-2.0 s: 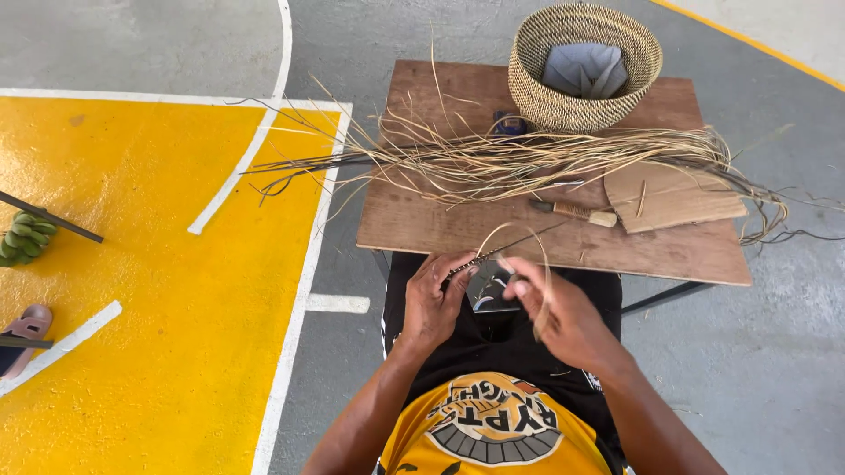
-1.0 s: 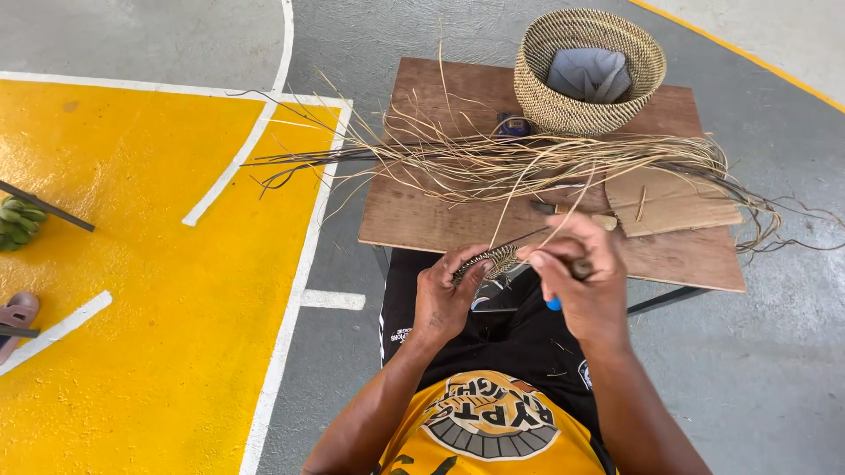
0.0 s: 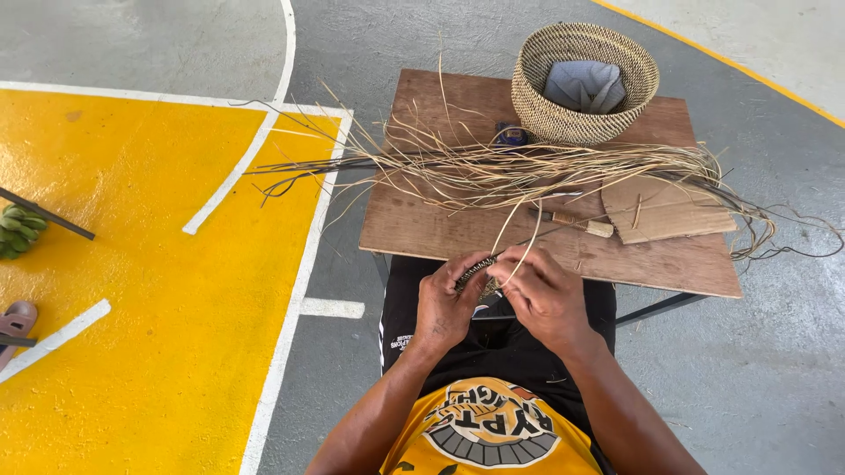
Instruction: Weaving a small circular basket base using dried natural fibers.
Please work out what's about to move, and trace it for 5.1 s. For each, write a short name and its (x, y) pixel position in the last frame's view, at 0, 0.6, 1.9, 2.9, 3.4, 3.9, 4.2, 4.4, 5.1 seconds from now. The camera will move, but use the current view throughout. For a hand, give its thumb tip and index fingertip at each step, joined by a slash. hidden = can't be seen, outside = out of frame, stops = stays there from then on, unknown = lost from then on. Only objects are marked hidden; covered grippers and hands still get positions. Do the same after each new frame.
small round woven basket base: (481, 272) (484, 279) (502, 282) (493, 273) (490, 273) (484, 274) (488, 283) (496, 283) (499, 283)
pale weaving fiber strand: (533, 198) (512, 360) (540, 216) (555, 182) (557, 193) (518, 331) (514, 368) (520, 232) (505, 234)
left hand: (487, 276)/(489, 254) (486, 281)/(487, 268) (492, 289)/(493, 279) (490, 274)/(494, 258) (490, 274)/(493, 258) (486, 279)/(488, 260) (488, 289)/(494, 272) (490, 293)/(495, 277) (477, 283)/(485, 267)
right hand: (496, 276)/(496, 266) (502, 268)/(498, 256) (556, 173)/(560, 186) (523, 264)/(533, 245) (513, 265)/(514, 253) (511, 277)/(507, 262) (510, 273)/(508, 261) (536, 222)/(540, 215) (539, 226)/(521, 188)

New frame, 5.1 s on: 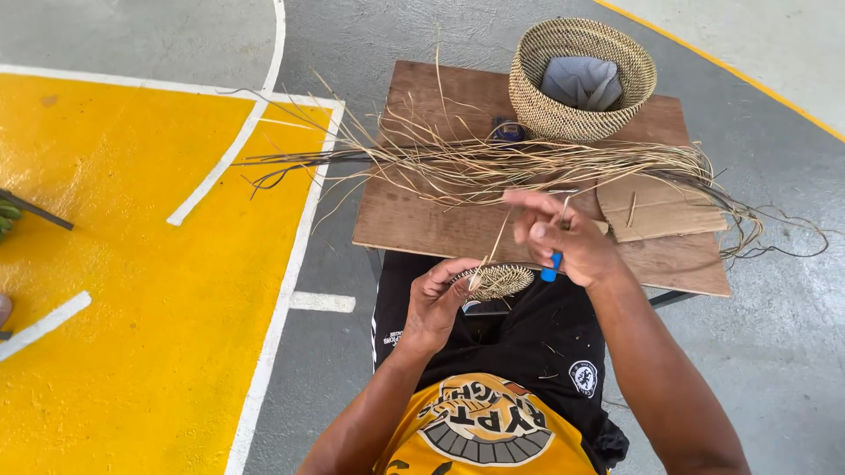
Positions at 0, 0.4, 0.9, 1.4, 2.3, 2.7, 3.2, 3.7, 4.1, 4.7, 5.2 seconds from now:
small round woven basket base: (495, 281) (498, 287) (503, 290) (500, 283) (487, 289) (484, 289) (485, 288) (482, 286) (470, 278) (487, 295) (491, 288)
pale weaving fiber strand: (502, 232) (516, 243) (525, 210) (481, 223) (528, 202) (549, 191) (555, 201) (526, 208) (506, 223) (528, 276) (487, 301)
blue-handled awl: (552, 263) hidden hidden hidden (547, 267) (542, 274) (539, 279) hidden hidden hidden hidden
left hand: (473, 281)/(481, 265) (485, 291)/(491, 274) (489, 289)/(496, 276) (485, 282)/(491, 273) (478, 272)/(486, 259) (480, 278)/(487, 263) (480, 280)/(488, 263) (480, 278)/(486, 254) (471, 285)/(473, 263) (483, 303)/(484, 288) (489, 293)/(488, 280)
right hand: (537, 225)/(519, 186) (520, 232)/(523, 234) (510, 240)/(514, 238) (507, 235)/(525, 238) (507, 263)/(511, 230) (503, 270)/(499, 258) (505, 270)/(501, 261) (496, 276)/(493, 264) (516, 271)/(518, 252) (504, 279)/(504, 269) (509, 256)/(516, 259)

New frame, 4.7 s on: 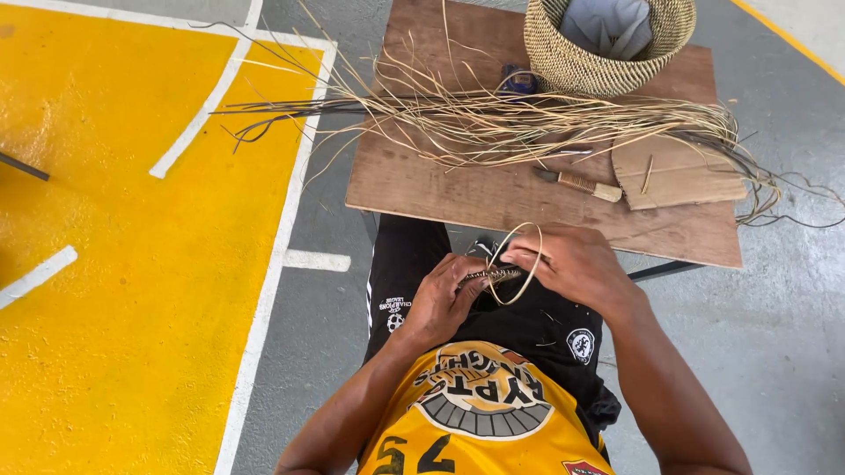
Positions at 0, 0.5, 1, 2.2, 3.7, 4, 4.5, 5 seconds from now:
pale weaving fiber strand: (535, 257) (492, 283) (527, 305) (542, 346) (633, 182) (586, 215) (545, 168) (546, 182)
blue-handled awl: hidden hidden hidden hidden (705, 181) (715, 240) (548, 270) (542, 271)
left hand: (487, 284)/(488, 269) (493, 274)/(493, 260) (500, 271)/(508, 253) (511, 280)/(515, 266) (500, 279)/(500, 275) (487, 264)/(487, 253) (490, 262)/(489, 245) (488, 264)/(488, 241)
right hand: (509, 260)/(510, 249) (518, 236)/(525, 240) (506, 253)/(521, 254) (528, 263)/(527, 250) (735, 115)/(721, 140) (825, 185)/(795, 180) (507, 256)/(512, 241) (503, 253)/(506, 241)

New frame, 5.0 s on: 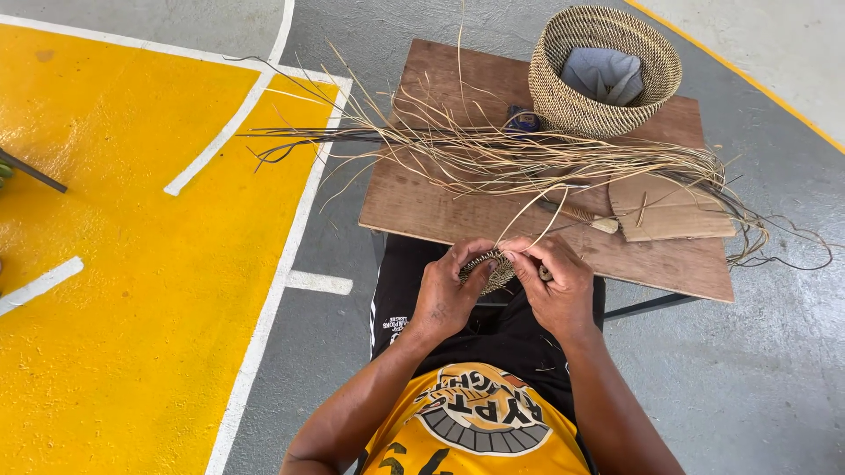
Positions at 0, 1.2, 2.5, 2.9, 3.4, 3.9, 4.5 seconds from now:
small round woven basket base: (490, 270) (487, 265) (483, 242) (488, 253) (488, 273) (499, 277) (491, 269)
pale weaving fiber strand: (549, 189) (510, 240) (515, 204) (508, 207) (525, 201) (535, 229) (565, 202)
blue-handled awl: (545, 273) hidden (538, 291) (543, 291) hidden hidden (654, 202)
left hand: (493, 267)/(493, 246) (483, 276)/(486, 262) (483, 270)/(482, 262) (478, 269)/(479, 250) (491, 282)/(493, 264) (496, 284)/(500, 275) (485, 270)/(483, 261)
right hand: (508, 256)/(511, 244) (527, 237)/(530, 230) (525, 246)/(514, 238) (527, 245)/(519, 244) (497, 246)/(517, 242) (546, 202)/(564, 226) (666, 141)/(661, 153)

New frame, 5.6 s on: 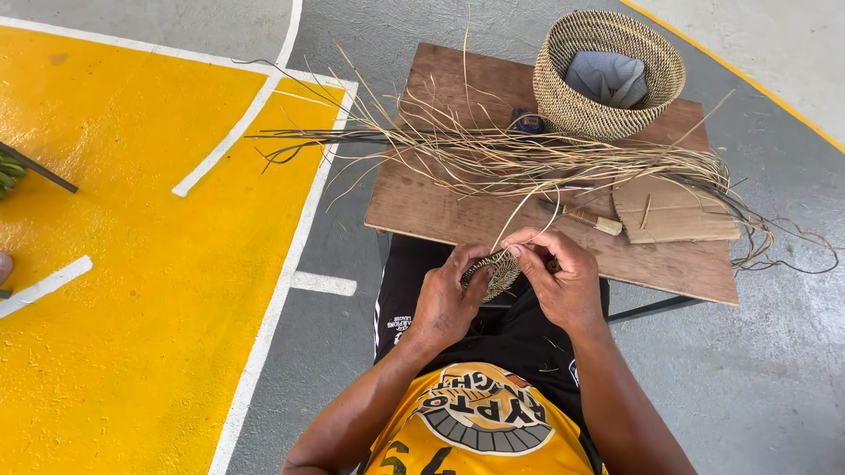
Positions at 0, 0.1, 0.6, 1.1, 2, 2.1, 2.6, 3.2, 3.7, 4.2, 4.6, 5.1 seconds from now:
small round woven basket base: (491, 274) (492, 274) (483, 269) (482, 268) (474, 259) (475, 260) (492, 269) (495, 269) (496, 270) (490, 268) (490, 273) (468, 247)
pale weaving fiber strand: (539, 189) (541, 187) (553, 200) (544, 206) (519, 352) (510, 357) (501, 272) (540, 262) (540, 221) (508, 224) (530, 170) (456, 190)
blue-handled awl: hidden hidden hidden hidden hidden hidden hidden hidden hidden (577, 305) (521, 335) (471, 361)
left hand: (488, 271)/(487, 253) (487, 271)/(485, 251) (486, 268)/(484, 248) (485, 268)/(482, 246) (479, 276)/(481, 262) (480, 277)/(481, 265) (487, 279)/(486, 272) (492, 276)/(493, 269) (494, 274)/(491, 269) (482, 263)/(486, 248) (487, 262)/(486, 244) (457, 242)/(454, 237)
right hand: (513, 252)/(513, 240) (514, 249)/(514, 235) (499, 263)/(503, 251) (500, 265)/(496, 251) (497, 265)/(492, 251) (491, 268)/(491, 257) (504, 252)/(509, 239) (505, 246)/(503, 232) (577, 164)/(598, 194) (654, 287)/(643, 262) (511, 250)/(513, 235) (469, 365)/(465, 334)

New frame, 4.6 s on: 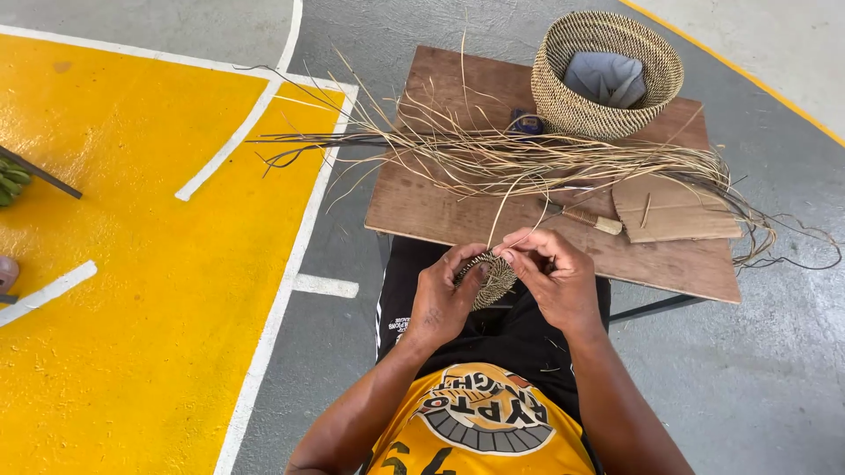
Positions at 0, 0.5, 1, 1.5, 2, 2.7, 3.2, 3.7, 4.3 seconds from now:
small round woven basket base: (487, 278) (466, 253) (473, 250) (473, 249) (474, 234) (475, 234) (480, 249) (477, 238) (493, 267)
pale weaving fiber strand: (526, 177) (454, 197) (511, 215) (532, 213) (555, 249) (548, 254) (525, 221) (554, 254) (573, 293)
blue-handled awl: (517, 340) (469, 366) (488, 282) (495, 295) (499, 300) (489, 284) (495, 280) (498, 285) (542, 273)
left hand: (484, 268)/(484, 250) (454, 249)/(452, 243) (467, 258)/(468, 247) (470, 258)/(473, 242) (472, 267)/(475, 247) (471, 266)/(472, 247) (468, 263)/(471, 248) (477, 272)/(477, 254) (486, 275)/(492, 259)
right hand: (508, 256)/(510, 241) (467, 370)/(463, 340) (491, 296)/(479, 262) (501, 293)/(483, 263) (507, 294)/(485, 265) (494, 294)/(484, 260) (498, 289)/(486, 260) (498, 288)/(493, 255) (509, 263)/(502, 251)

